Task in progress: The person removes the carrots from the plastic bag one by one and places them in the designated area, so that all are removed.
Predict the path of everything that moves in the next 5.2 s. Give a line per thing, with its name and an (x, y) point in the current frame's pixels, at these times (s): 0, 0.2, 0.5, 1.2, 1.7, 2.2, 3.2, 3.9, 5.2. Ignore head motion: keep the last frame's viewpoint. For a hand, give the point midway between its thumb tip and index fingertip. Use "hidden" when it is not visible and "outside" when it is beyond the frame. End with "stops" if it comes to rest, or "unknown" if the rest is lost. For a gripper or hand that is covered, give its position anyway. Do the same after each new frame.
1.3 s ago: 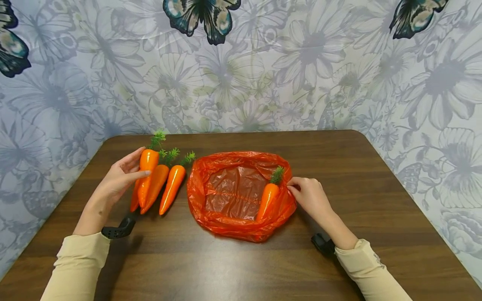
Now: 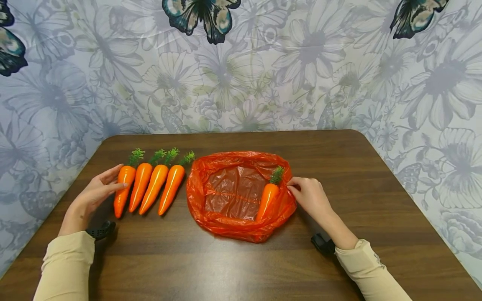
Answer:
left hand: (121, 175) (123, 176) (123, 175) (138, 155) (221, 154) (266, 180) (282, 194) (281, 195) (270, 186)

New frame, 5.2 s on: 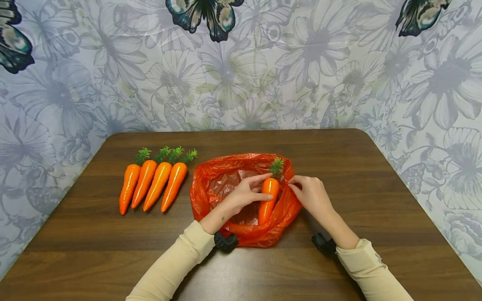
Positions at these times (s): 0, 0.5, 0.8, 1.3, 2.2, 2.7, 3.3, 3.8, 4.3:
orange toy carrot: (269, 195) (259, 188) (250, 183) (224, 178) (167, 170) (128, 172) (113, 182) (114, 185) (114, 188)
left hand: (273, 185) (261, 176) (252, 169) (225, 163) (163, 157) (124, 158) (112, 169) (110, 169) (115, 173)

